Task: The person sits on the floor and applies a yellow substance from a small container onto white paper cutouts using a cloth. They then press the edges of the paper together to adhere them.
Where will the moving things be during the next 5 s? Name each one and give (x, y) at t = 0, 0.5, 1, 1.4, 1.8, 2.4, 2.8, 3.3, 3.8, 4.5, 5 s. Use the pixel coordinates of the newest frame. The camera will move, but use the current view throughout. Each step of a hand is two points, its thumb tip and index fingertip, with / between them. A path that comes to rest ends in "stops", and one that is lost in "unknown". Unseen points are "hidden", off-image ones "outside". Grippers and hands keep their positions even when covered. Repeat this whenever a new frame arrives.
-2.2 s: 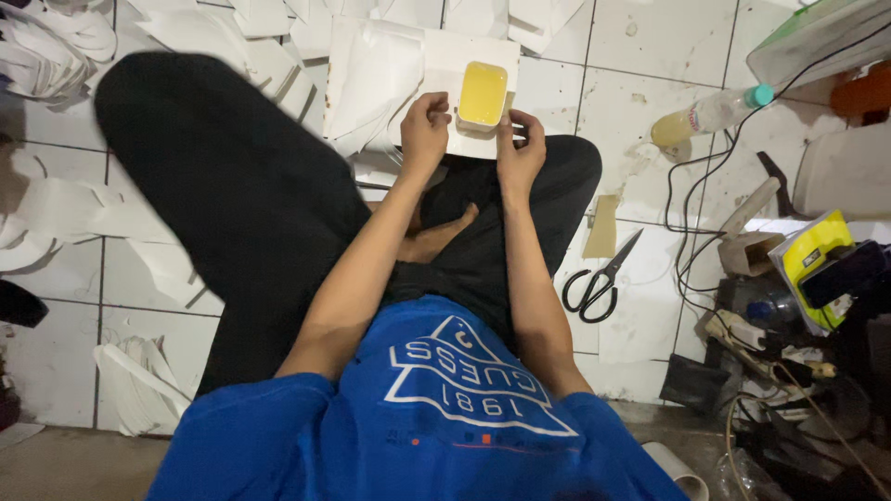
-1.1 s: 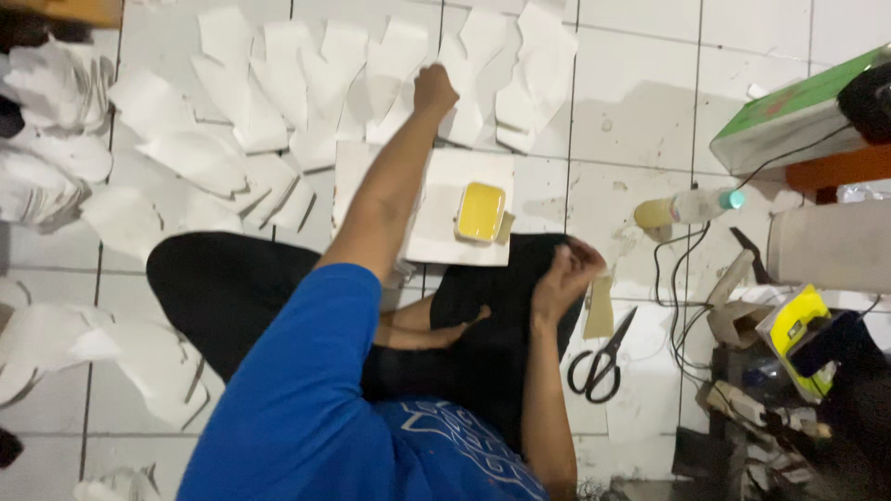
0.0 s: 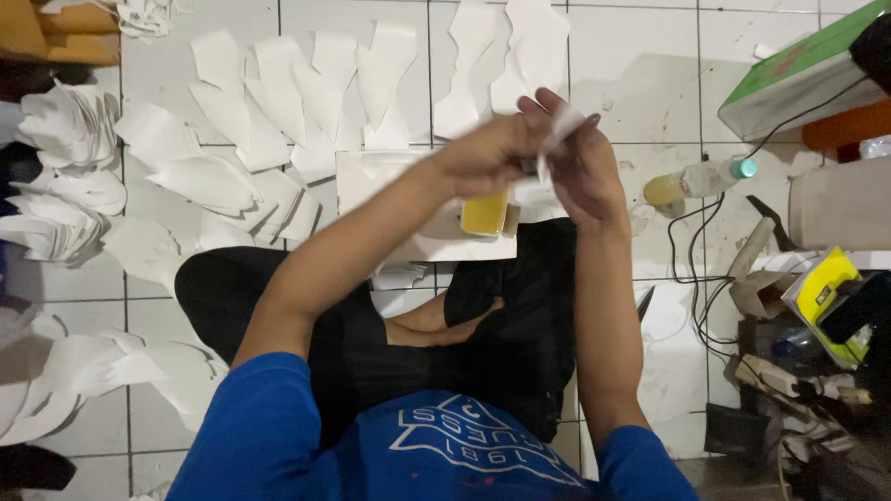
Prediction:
white leaf-shaped paper cutout: (557, 139) (680, 245) (654, 289) (546, 322) (516, 342) (503, 347) (490, 381) (486, 382) (480, 389) (446, 409) (445, 414)
long wavy white paper cutout: (468, 67) (468, 67) (425, 43) (394, 319) (422, 344) (434, 332) (443, 325) (447, 324) (450, 318) (455, 315) (457, 332)
left hand: (553, 138)/(548, 143) (460, 109)/(434, 73) (419, 53)/(399, 35) (364, 329)/(379, 280) (401, 398)/(408, 333) (418, 381)/(434, 337) (424, 390)/(449, 352) (425, 392)/(453, 355) (429, 391)/(446, 356) (425, 408)/(429, 368) (441, 412)/(420, 378)
right hand: (596, 115)/(538, 95) (659, 256)/(665, 246) (651, 294)/(645, 289) (538, 344)/(538, 330) (506, 358)/(519, 337) (480, 368)/(508, 341) (472, 377)/(500, 360) (463, 377)/(491, 361) (458, 382)/(488, 373) (457, 405)/(461, 400) (452, 403)/(460, 406)

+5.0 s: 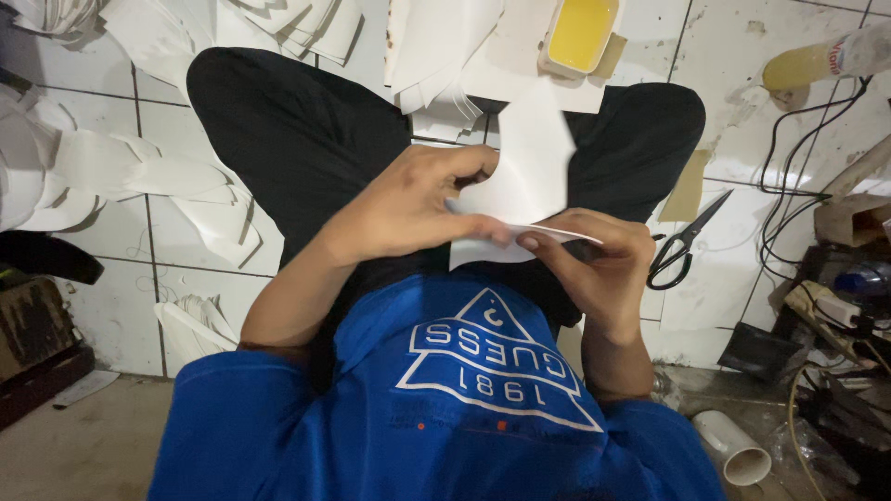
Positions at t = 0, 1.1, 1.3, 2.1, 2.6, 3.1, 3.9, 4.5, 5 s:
white leaf-shaped paper cutout: (512, 242) (505, 223) (500, 244) (490, 252) (490, 256) (490, 250) (509, 206) (524, 185) (544, 179)
long wavy white paper cutout: (526, 167) (501, 139) (501, 140) (522, 155) (522, 163) (527, 172) (539, 137) (529, 118) (508, 142)
left hand: (513, 235)/(491, 192) (493, 170)/(469, 194) (495, 162)/(457, 201) (497, 216)/(481, 202) (494, 224)/(496, 208) (510, 230)/(490, 212) (515, 210)/(492, 203) (514, 190)/(488, 191) (504, 149)/(495, 171)
right hand: (519, 234)/(528, 240) (500, 220)/(506, 206) (504, 231)/(499, 223) (513, 234)/(513, 234) (515, 229)/(524, 232) (512, 231)/(529, 232) (555, 176)/(556, 181) (531, 151)/(537, 135) (514, 156)/(531, 137)

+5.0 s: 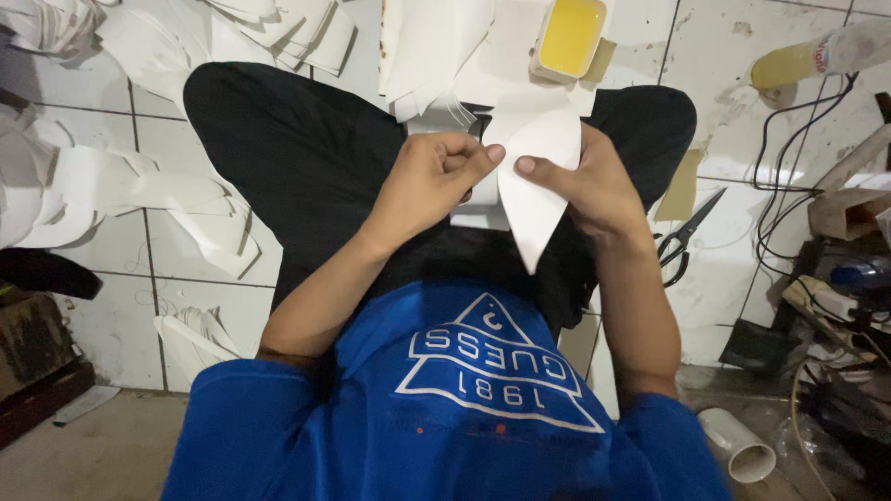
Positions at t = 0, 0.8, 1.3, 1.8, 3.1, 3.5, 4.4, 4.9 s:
white leaf-shaped paper cutout: (537, 181) (546, 170) (549, 161) (541, 116) (520, 71) (528, 86) (527, 151) (513, 154)
long wavy white paper cutout: (501, 146) (500, 176) (501, 185) (499, 163) (475, 111) (478, 104) (535, 70) (524, 82)
left hand: (497, 153)/(489, 175) (507, 156)/(491, 187) (518, 165)/(489, 187) (510, 118)/(463, 138) (475, 106)/(457, 116) (480, 110)/(472, 110) (496, 149)/(469, 162) (509, 144)/(478, 166)
right hand: (507, 159)/(523, 141) (527, 152)/(522, 155) (528, 164)/(530, 127) (533, 170)/(546, 111) (545, 152)/(529, 161) (505, 151)/(518, 140) (533, 107)/(538, 116) (518, 131)/(547, 92)

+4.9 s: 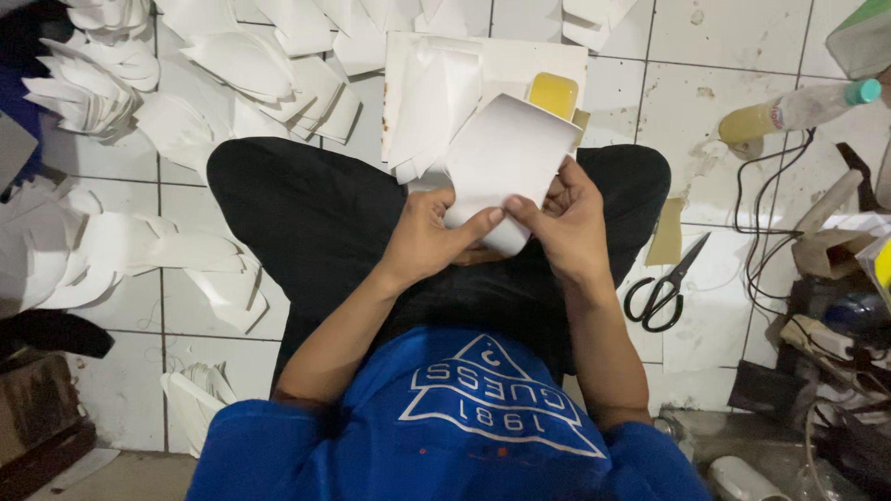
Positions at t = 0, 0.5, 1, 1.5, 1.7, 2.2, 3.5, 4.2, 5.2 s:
white leaf-shaped paper cutout: (501, 216) (512, 173) (547, 159) hidden hidden hidden hidden hidden hidden
long wavy white paper cutout: (507, 156) (488, 212) (527, 209) outside outside hidden hidden hidden hidden
stack of joined white paper cutouts: (596, 19) (596, 19) (596, 19) (596, 19) (596, 19) outside (645, 76) stops
long wavy white paper cutout: hidden hidden outside outside outside outside outside outside (311, 382)
left hand: (497, 208)/(470, 227) (488, 178)/(479, 187) (454, 157)/(479, 149) (264, 203)/(259, 194) (272, 192)/(271, 184) (271, 191)/(272, 180) (446, 15)/outside outside (376, 286)/(385, 270)
right hand: (504, 196)/(528, 162) (493, 215)/(509, 195) (567, 180)/(576, 161) outside outside outside (662, 110)/(677, 104) (663, 110)/(674, 101) (525, 187)/(514, 176)

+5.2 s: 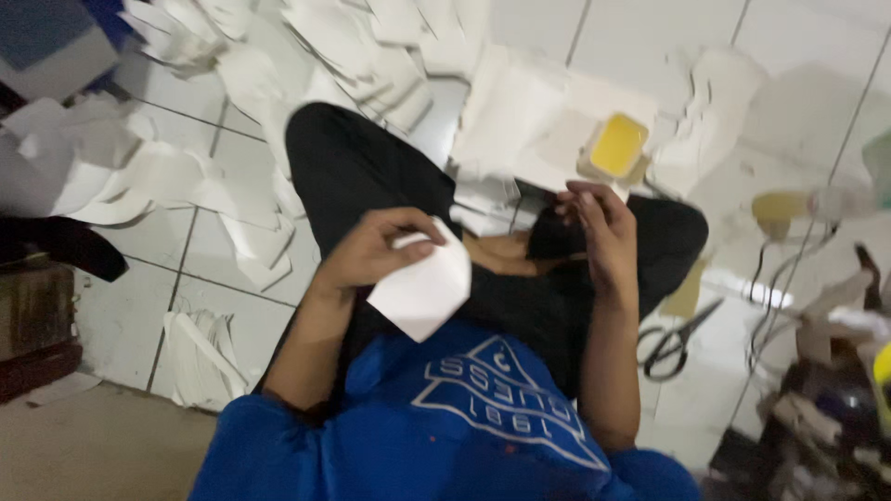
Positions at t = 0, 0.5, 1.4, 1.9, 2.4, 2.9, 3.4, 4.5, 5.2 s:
long wavy white paper cutout: (425, 285) (358, 171) (494, 241) (513, 236) (552, 210) (566, 228) (575, 226) (577, 219) (596, 223)
white leaf-shaped paper cutout: hidden (493, 190) (658, 231) (648, 232) (634, 271) (625, 284) (618, 278) (603, 290) (557, 302)
left hand: (431, 249)/(441, 238) (344, 199)/(323, 163) (499, 236)/(474, 150) (507, 210)/(522, 181) (533, 225)/(540, 220) (560, 250)/(572, 224) (559, 260)/(583, 231) (562, 275)/(578, 242) (544, 283)/(556, 266)
right hand: (584, 196)/(574, 185) (489, 213)/(506, 216) (663, 250)/(663, 241) (666, 290)/(670, 218) (619, 287)/(635, 269) (602, 298)/(629, 292) (590, 282)/(619, 280) (577, 295)/(602, 293) (561, 294)/(563, 291)

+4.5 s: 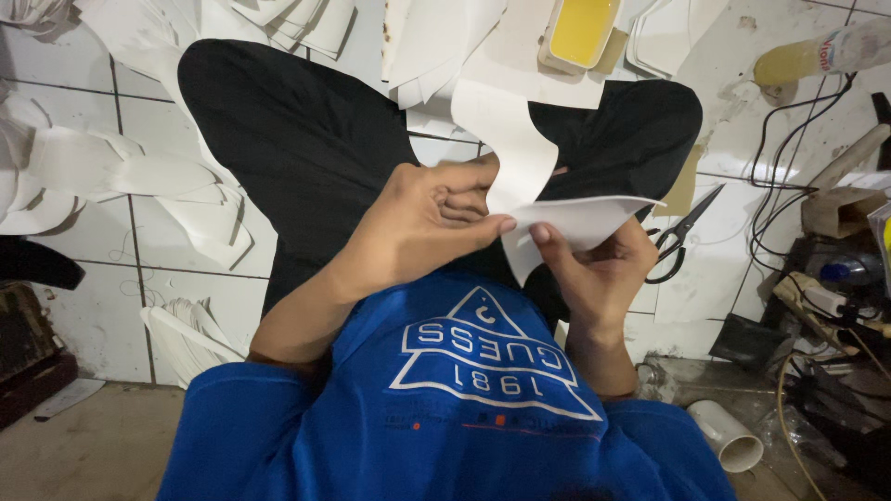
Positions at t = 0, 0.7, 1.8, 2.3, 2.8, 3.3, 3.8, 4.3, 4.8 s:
long wavy white paper cutout: (515, 150) (542, 149) (536, 155) (541, 168) (537, 102) (496, 166) (504, 156) (506, 187) (512, 186)
white leaf-shaped paper cutout: (564, 225) (512, 250) (503, 238) (511, 229) (540, 202) (548, 156) (559, 143) (548, 122) (548, 117)
left hand: (509, 223)/(524, 177) (491, 234)/(503, 211) (504, 222)/(495, 204) (511, 218)/(508, 197) (507, 175)/(498, 186) (507, 137)/(491, 169) (515, 131)/(473, 171) (519, 135)/(491, 153) (520, 123)/(484, 139)
right hand: (539, 231)/(568, 223) (516, 239)/(518, 235) (530, 224)/(543, 221) (536, 213)/(549, 212) (659, 120)/(554, 117) (515, 150)/(529, 141) (530, 163)/(554, 146) (550, 149)/(567, 155) (544, 172)/(571, 153)

